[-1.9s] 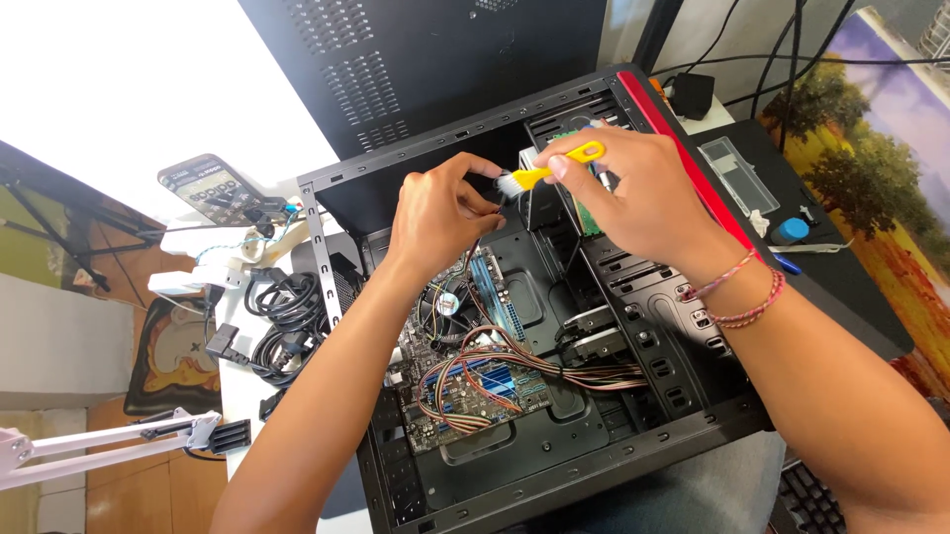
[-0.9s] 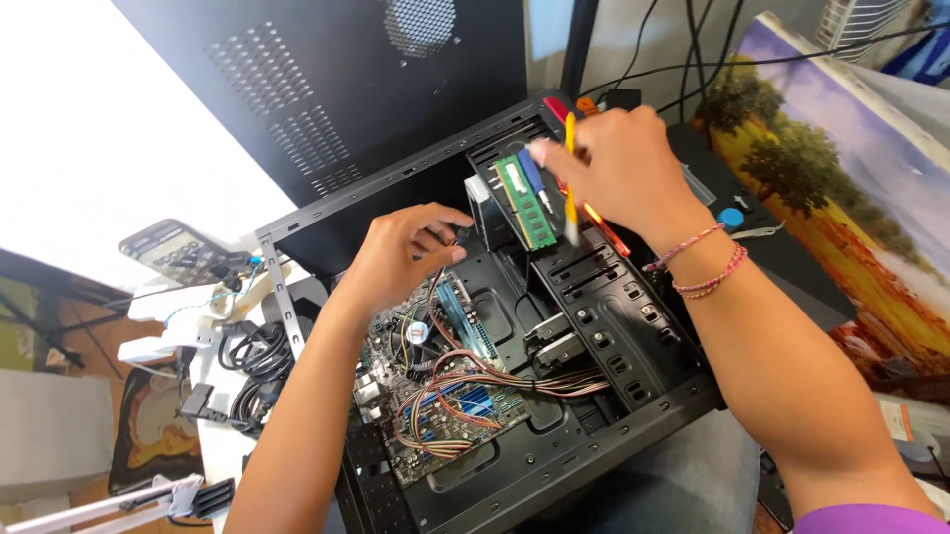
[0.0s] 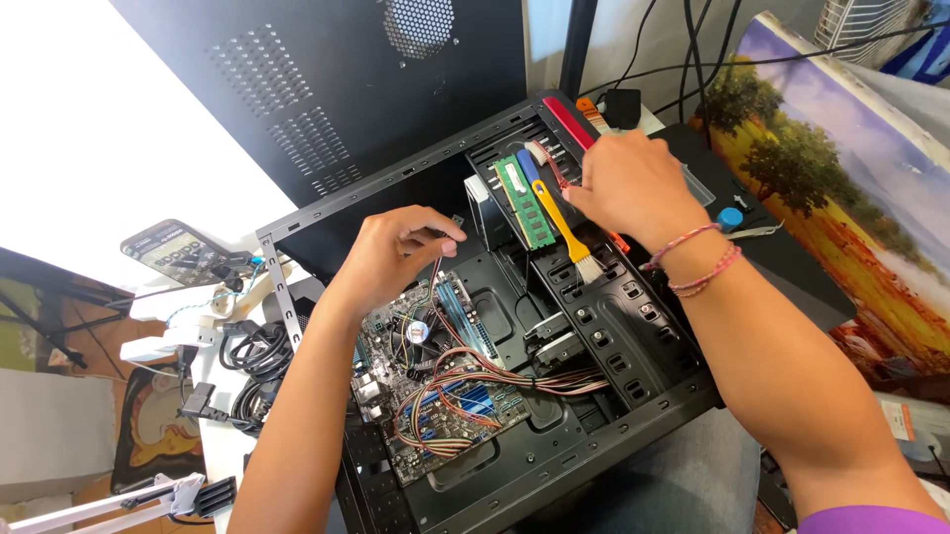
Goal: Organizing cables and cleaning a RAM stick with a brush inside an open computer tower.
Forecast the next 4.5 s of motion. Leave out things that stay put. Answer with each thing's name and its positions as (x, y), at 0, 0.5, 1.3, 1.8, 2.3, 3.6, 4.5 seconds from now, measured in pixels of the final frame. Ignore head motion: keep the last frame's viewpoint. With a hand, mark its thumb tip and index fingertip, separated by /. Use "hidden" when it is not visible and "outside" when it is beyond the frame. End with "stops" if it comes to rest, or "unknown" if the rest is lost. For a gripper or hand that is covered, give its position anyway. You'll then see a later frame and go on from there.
red toothbrush: (582, 202) (525, 142) (482, 211) (484, 210) (488, 214) (499, 190) (485, 253)
left hand: (454, 248)/(460, 234) (455, 260)/(456, 217) (453, 252)/(451, 199) (452, 253)/(450, 200) (452, 253)/(449, 199) (454, 254)/(447, 194) (443, 224)/(450, 212)
right hand: (570, 199)/(595, 196) (537, 159)/(549, 148) (513, 209)/(499, 201) (516, 212)/(497, 201) (518, 217)/(500, 206) (526, 188)/(514, 179) (517, 249)/(496, 246)

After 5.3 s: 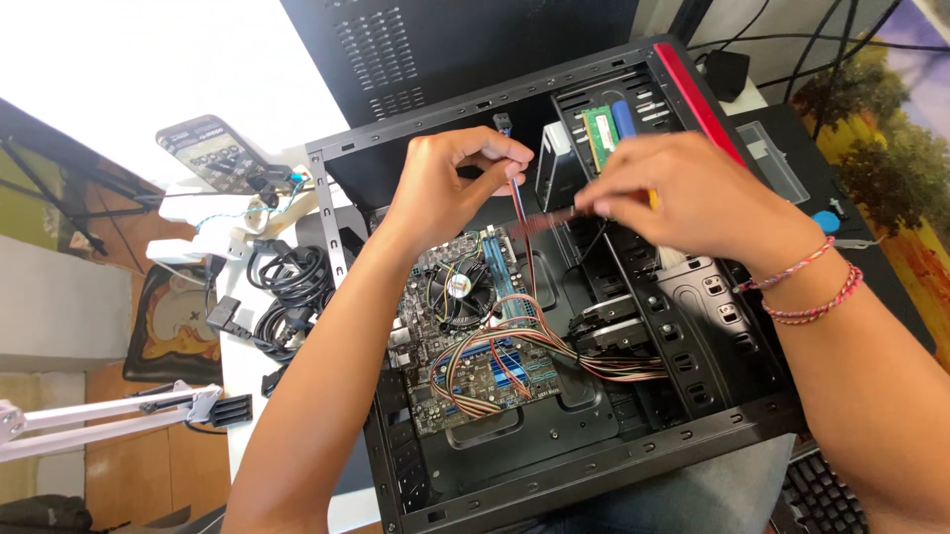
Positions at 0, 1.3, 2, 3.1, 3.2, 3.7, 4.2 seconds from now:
red toothbrush: (582, 211) (581, 264) (586, 217) (596, 201) (594, 202) (587, 239) (596, 250)
left hand: (516, 166)/(525, 156) (509, 165)/(518, 156) (505, 160)/(515, 153) (514, 165)/(507, 142) (515, 167)/(510, 142) (517, 169)/(510, 126) (514, 164)/(507, 119)
right hand: (601, 212)/(586, 205) (588, 262)/(575, 262) (601, 218)/(589, 209) (602, 207)/(588, 196) (599, 209)/(586, 196) (594, 248)/(580, 238) (602, 259)/(584, 249)

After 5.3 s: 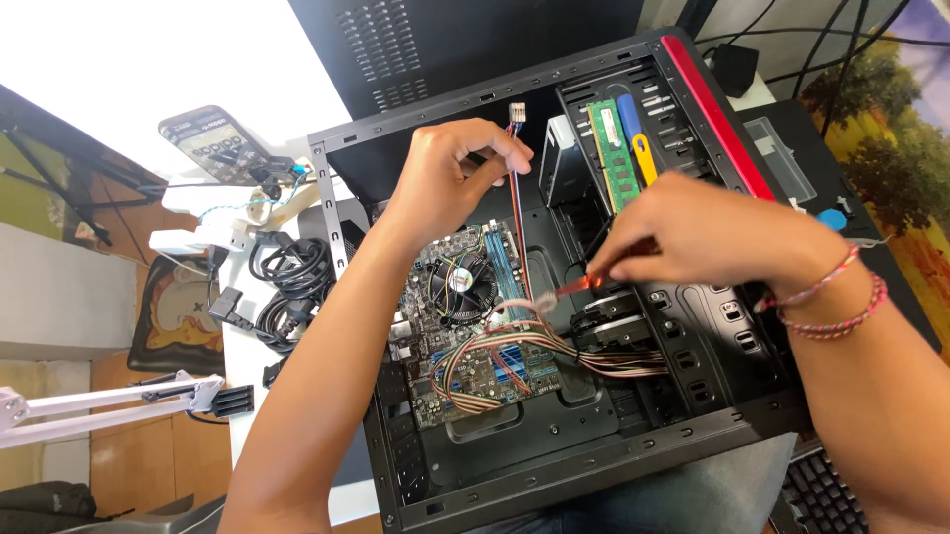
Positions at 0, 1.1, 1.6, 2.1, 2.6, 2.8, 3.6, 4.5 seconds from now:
red toothbrush: (600, 277) (594, 281) (611, 222) (602, 191) (603, 179) (611, 196) (604, 201) (589, 215)
left hand: (506, 159)/(521, 158) (507, 160)/(520, 160) (504, 157)/(514, 155) (503, 155)/(511, 151) (516, 158)/(516, 140) (514, 159)/(516, 140) (518, 159)/(527, 138) (513, 149)/(520, 132)
right hand: (612, 287)/(584, 272) (603, 282)/(578, 278) (603, 228)/(581, 218) (613, 193)/(593, 184) (610, 185)/(599, 173) (605, 202)/(589, 193) (614, 208)/(604, 195) (599, 223)/(590, 209)

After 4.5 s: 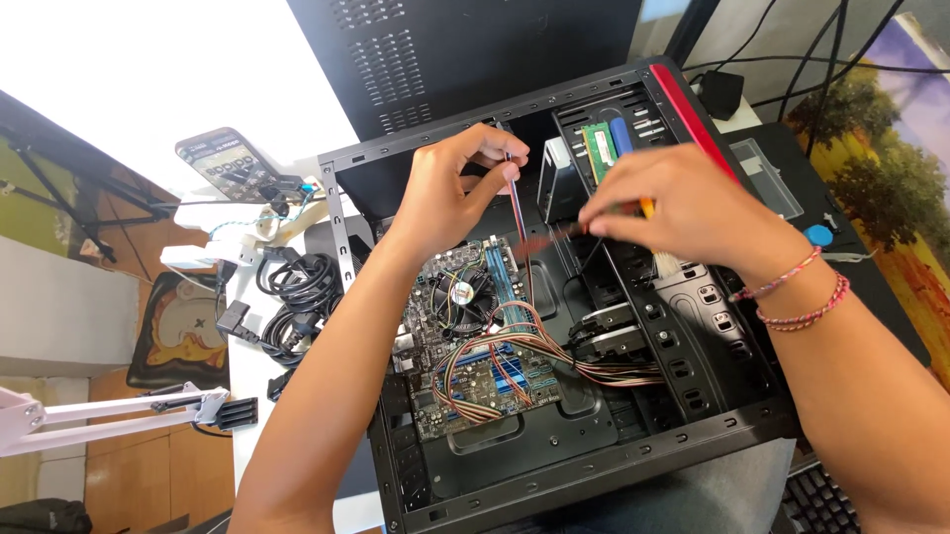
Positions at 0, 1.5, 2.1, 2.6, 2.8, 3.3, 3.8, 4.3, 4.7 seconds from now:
red toothbrush: (586, 227) (583, 266) (582, 209) (587, 186) (588, 184) (645, 138) (667, 182) (688, 278) (688, 278)
multicolored wire cable with black connector: (520, 220) (520, 220) (523, 231) (524, 233) (525, 233) (519, 230) (525, 241) (528, 240) (528, 253)
left hand: (514, 166)/(520, 149) (511, 169)/(516, 150) (519, 184)/(516, 165) (515, 174)/(499, 146) (514, 175)/(505, 138) (510, 170)/(502, 133) (541, 202)/(542, 154) (546, 213)/(547, 140) (556, 217)/(546, 126)
right hand: (596, 235)/(586, 221) (591, 267)/(585, 263) (593, 214)/(593, 201) (598, 194)/(596, 182) (601, 192)/(599, 179) (645, 151)/(641, 122) (666, 179)/(667, 161) (583, 180)/(581, 145) (555, 213)/(551, 182)

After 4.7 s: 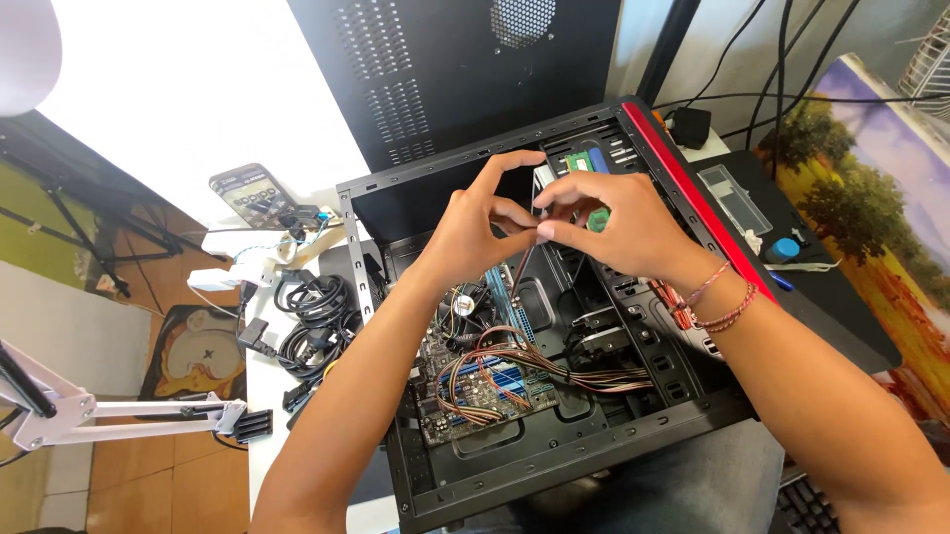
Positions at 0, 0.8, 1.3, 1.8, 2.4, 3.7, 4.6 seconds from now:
multicolored wire cable with black connector: (522, 267) (525, 274) (480, 334) (483, 360) (488, 376) (492, 377) (493, 384)
left hand: (546, 235)/(535, 155) (493, 281)/(494, 234) (455, 300)/(455, 278) (442, 301)/(435, 290) (437, 304)/(427, 295) stops
right hand: (546, 231)/(541, 203) (542, 232)/(530, 219) (466, 364)/(461, 353) (437, 441)/(431, 431) (446, 458)/(432, 443) (444, 463)/(446, 462) (449, 472)/(454, 469)

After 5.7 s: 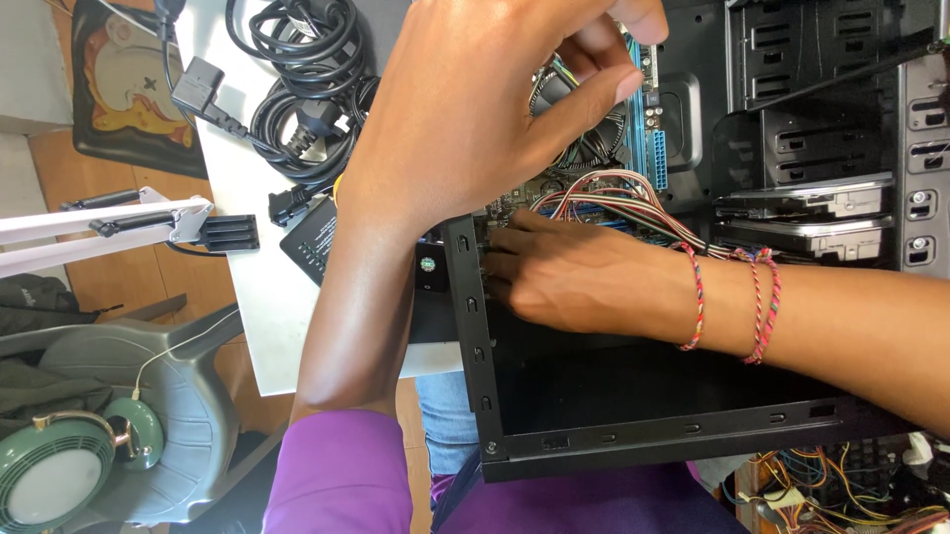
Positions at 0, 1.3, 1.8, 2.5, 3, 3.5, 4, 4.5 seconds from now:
multicolored wire cable with black connector: (594, 188) (599, 201) (600, 206) (586, 200) (601, 174) (651, 126) (656, 96) (653, 87)
left hand: (616, 75)/(625, 34) (615, 70)/(623, 23) (618, 67)/(620, 21) (611, 70)/(620, 21) (610, 85)/(610, 51) (585, 179)/(569, 125) (552, 134)/(560, 90) (560, 141)/(522, 52)
right hand: (524, 300)/(511, 281) (504, 310)/(507, 296) (498, 321)/(507, 302) (524, 309)/(533, 306) (550, 294)/(519, 285) (617, 161)/(621, 117) (606, 274)/(605, 228) (585, 153)/(572, 114)

